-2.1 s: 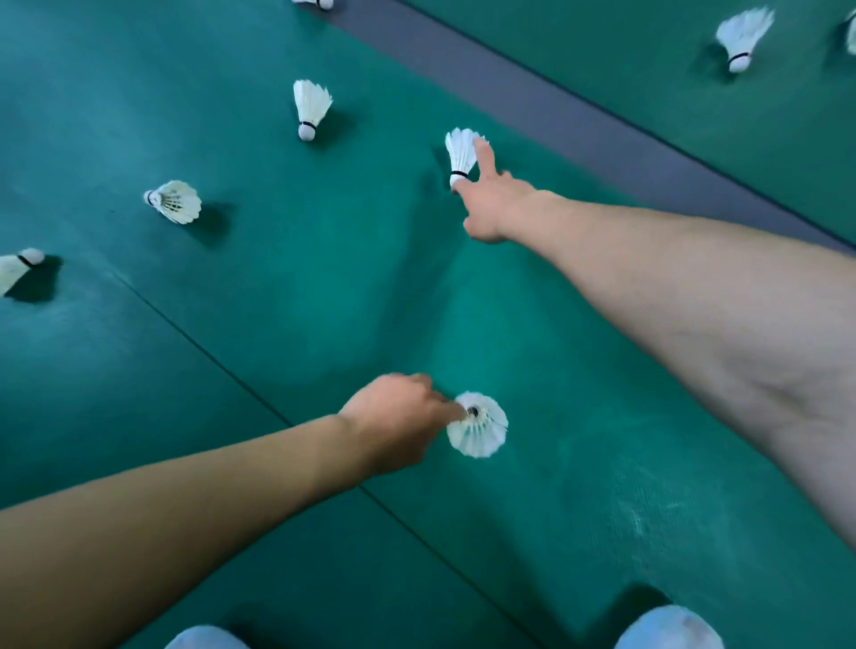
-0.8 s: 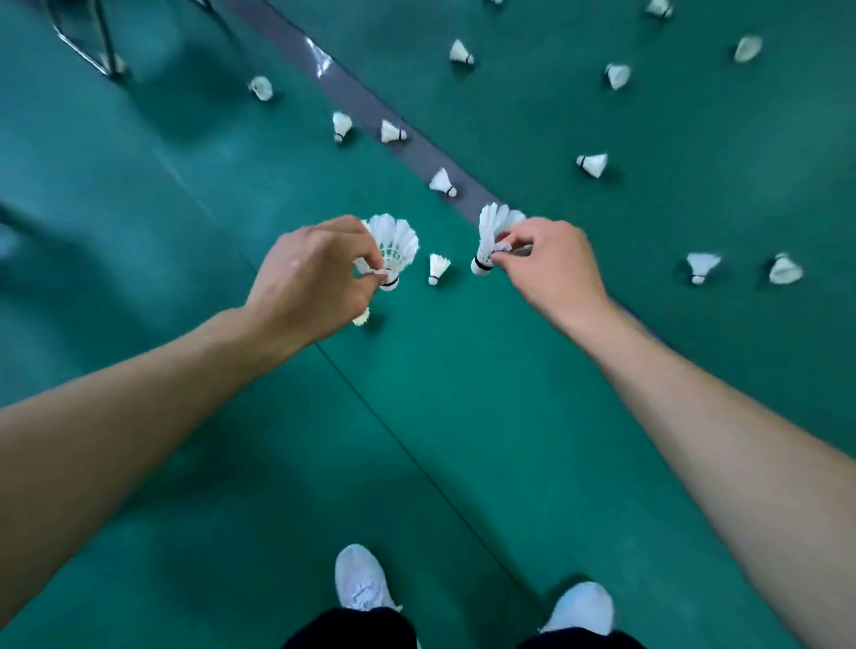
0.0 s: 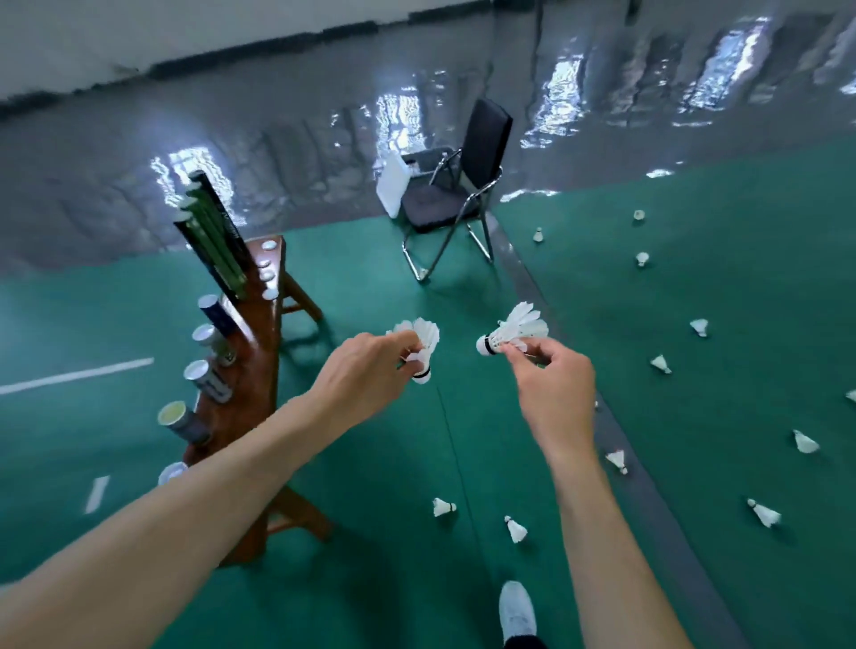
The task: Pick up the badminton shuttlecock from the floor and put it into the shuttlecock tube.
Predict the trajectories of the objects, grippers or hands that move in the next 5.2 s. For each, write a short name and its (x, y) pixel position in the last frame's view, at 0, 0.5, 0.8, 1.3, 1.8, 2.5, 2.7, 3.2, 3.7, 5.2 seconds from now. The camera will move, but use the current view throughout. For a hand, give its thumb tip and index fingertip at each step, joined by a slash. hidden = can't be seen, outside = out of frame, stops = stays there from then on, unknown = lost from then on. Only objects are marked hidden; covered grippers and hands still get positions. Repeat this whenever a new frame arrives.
white feather shuttlecock: (419, 348) (260, 215) (203, 183) (192, 160) (170, 163) (183, 186) (182, 187) hidden hidden hidden
white feather shuttlecock: (515, 331) (359, 186) (276, 160) (250, 125) (210, 125) (170, 151) (168, 171) (185, 201) (189, 215) hidden
left hand: (420, 363)/(414, 357) (260, 228)/(258, 234) (202, 192)/(207, 197) (191, 169)/(195, 176) (175, 172)/(178, 178) (183, 196)/(181, 202) (173, 202)/(174, 206) (187, 201)/(186, 203) (204, 201)/(202, 200) (448, 256)/(438, 254)
right hand: (505, 346)/(503, 348) (359, 208)/(355, 202) (280, 178)/(275, 173) (256, 138)/(252, 135) (216, 135)/(212, 136) (182, 162)/(179, 166) (181, 182)/(178, 187) (203, 214)/(201, 216) (207, 224)/(198, 228) (369, 266)/(365, 275)

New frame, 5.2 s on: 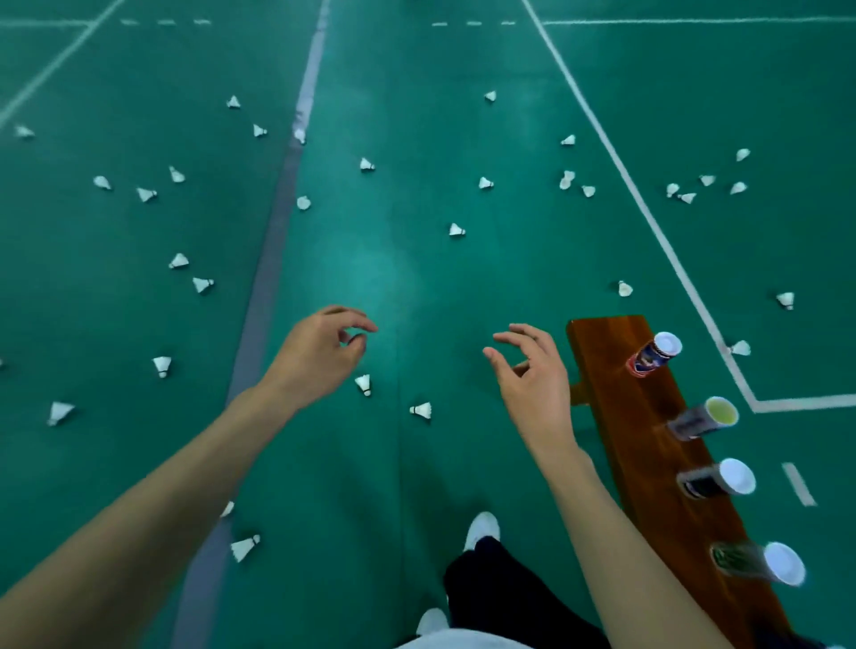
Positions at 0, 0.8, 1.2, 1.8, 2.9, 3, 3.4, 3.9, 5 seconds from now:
white feather shuttlecock: (364, 384) (364, 384) (364, 384) (369, 385) (391, 345) (389, 324) (419, 147) (560, 47) outside
white feather shuttlecock: (421, 409) (421, 409) (421, 409) (420, 406) (422, 369) (429, 347) (449, 186) (561, 133) hidden
left hand: (360, 341)/(376, 338) (310, 264)/(320, 264) (319, 280)/(327, 281) (368, 367)/(369, 373) (381, 339)/(387, 340) (380, 318)/(385, 322) (406, 132)/(403, 137) (523, 5)/(517, 30) outside
right hand: (488, 353)/(494, 341) (375, 250)/(378, 248) (364, 284)/(377, 279) (422, 404)/(424, 411) (429, 366)/(423, 360) (436, 340)/(428, 339) (454, 162)/(451, 169) (557, 117)/(544, 123) unknown

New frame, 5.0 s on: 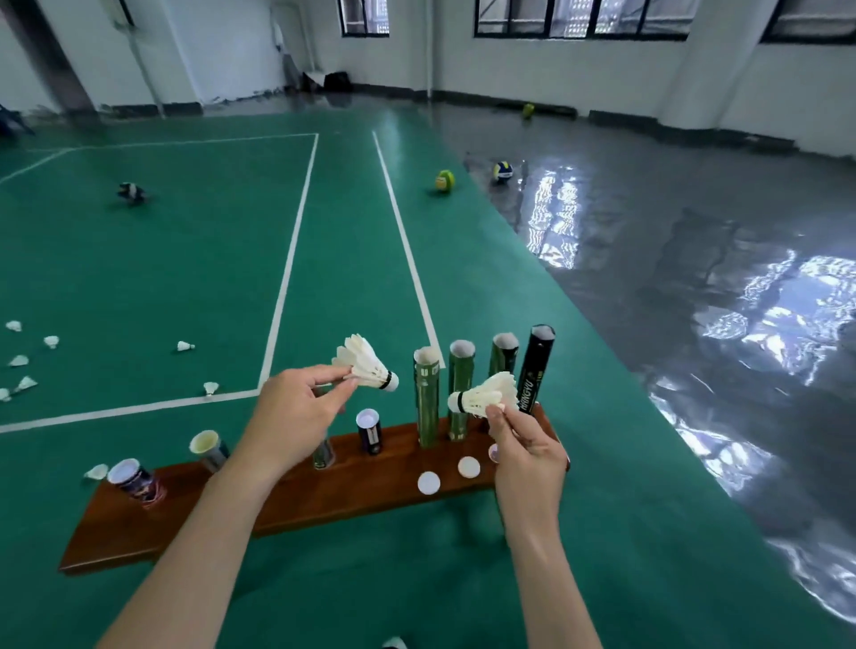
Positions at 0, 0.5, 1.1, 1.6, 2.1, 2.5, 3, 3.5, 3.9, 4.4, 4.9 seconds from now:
white feather shuttlecock: (365, 363) (382, 321) (421, 330) (425, 358) hidden hidden hidden hidden hidden hidden hidden
white feather shuttlecock: (484, 396) (477, 353) (457, 300) (453, 290) (437, 313) (424, 357) (423, 357) hidden hidden hidden hidden
left hand: (353, 381)/(358, 370) (380, 328)/(386, 327) (417, 338)/(413, 349) (429, 381)/(424, 376) (420, 359)/(420, 352) (402, 351)/(390, 344) (390, 357)/(376, 349) (260, 406)/(249, 388) outside unknown
right hand: (493, 410)/(486, 403) (474, 358)/(472, 347) (458, 303)/(457, 295) (456, 290)/(454, 290) (437, 321)/(435, 319) (412, 374)/(424, 374) (414, 369)/(425, 372) (266, 368)/(262, 357) outside unknown

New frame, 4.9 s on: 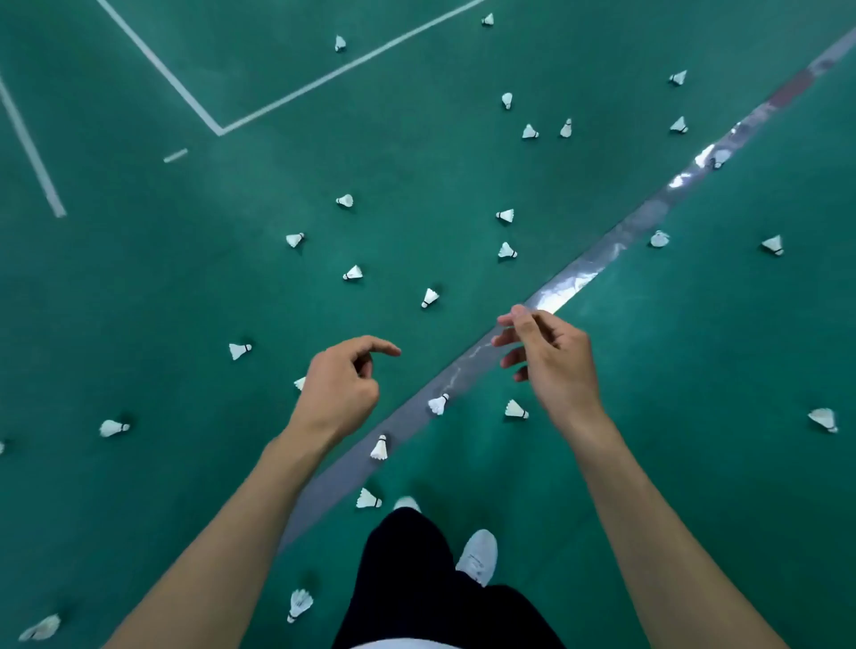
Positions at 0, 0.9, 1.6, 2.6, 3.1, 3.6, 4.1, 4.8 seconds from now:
white feather shuttlecock: (439, 403) (439, 403) (439, 405) (490, 344) (577, 155) outside outside hidden
white feather shuttlecock: (516, 409) (516, 409) (516, 409) (513, 346) (640, 154) outside outside hidden
left hand: (352, 384)/(397, 358) (446, 359)/(458, 361) (426, 407)/(436, 413) (485, 351)/(485, 350) (582, 157)/(580, 153) outside outside unknown
right hand: (518, 308)/(500, 327) (480, 339)/(480, 341) (510, 425)/(494, 405) (512, 357)/(514, 355) (644, 167)/(644, 174) outside outside unknown

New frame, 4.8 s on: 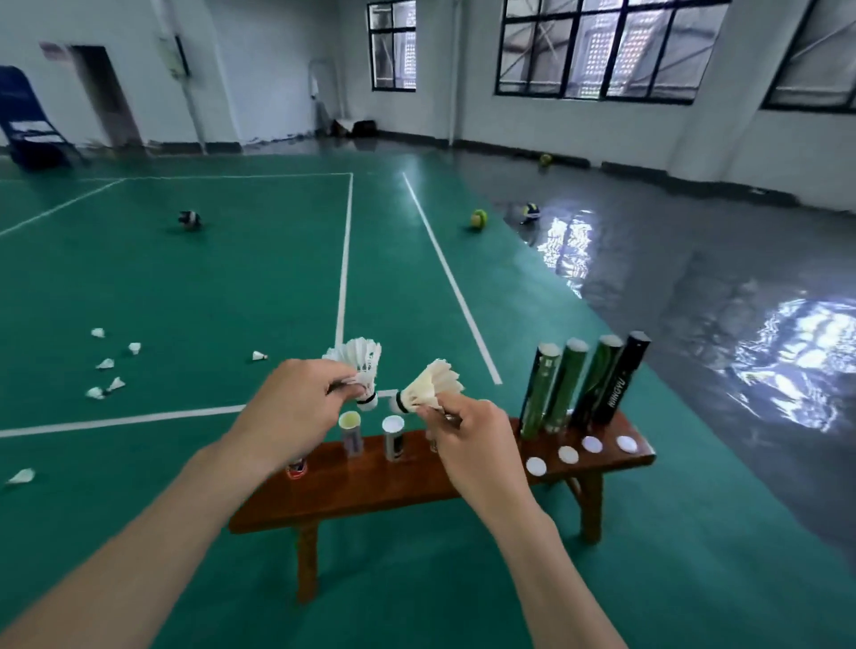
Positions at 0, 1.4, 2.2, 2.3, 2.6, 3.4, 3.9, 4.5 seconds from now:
white feather shuttlecock: (357, 368) (527, 312) (531, 313) (537, 313) (546, 347) (542, 355) hidden hidden
white feather shuttlecock: (428, 388) (554, 326) (548, 339) (553, 337) hidden hidden hidden hidden
left hand: (360, 388)/(331, 411) (533, 313)/(532, 319) (539, 314)/(540, 314) (546, 313)/(546, 316) (555, 350)/(551, 354) (554, 366)/(547, 363) (464, 326)/(479, 312) outside
right hand: (423, 409)/(431, 437) (559, 340)/(550, 339) (558, 349)/(546, 343) (573, 338)/(561, 333) (591, 332)/(582, 330) (595, 324)/(584, 321) (510, 299)/(501, 296) (299, 512)/(290, 527)

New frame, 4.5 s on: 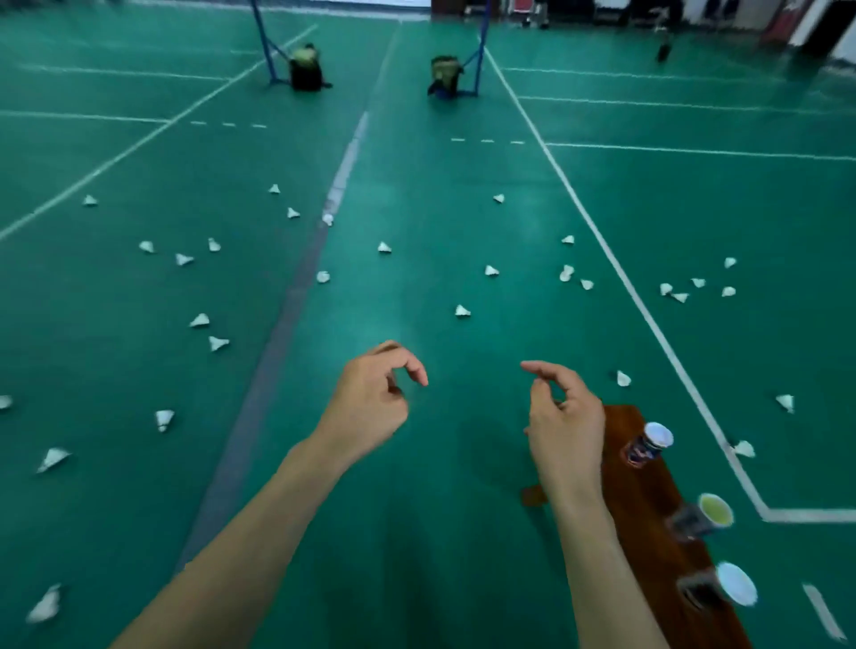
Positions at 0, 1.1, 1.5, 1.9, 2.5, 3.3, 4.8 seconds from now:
white feather shuttlecock: (218, 343) (218, 343) (218, 343) (218, 343) (218, 343) (222, 341) (164, 239)
white feather shuttlecock: (201, 320) (201, 320) (201, 320) (201, 320) (201, 320) (202, 318) (193, 239)
left hand: (378, 404)/(419, 392) (109, 217)/(133, 196) (87, 158)/(102, 146) (74, 132)/(85, 123) (145, 196)/(153, 202) (217, 326)/(213, 339) (166, 238)/(165, 239)
right hand: (538, 381)/(520, 369) (202, 201)/(186, 195) (134, 133)/(131, 139) (124, 107)/(120, 117) (152, 164)/(151, 168) (203, 313)/(211, 310) (196, 239)/(197, 238)

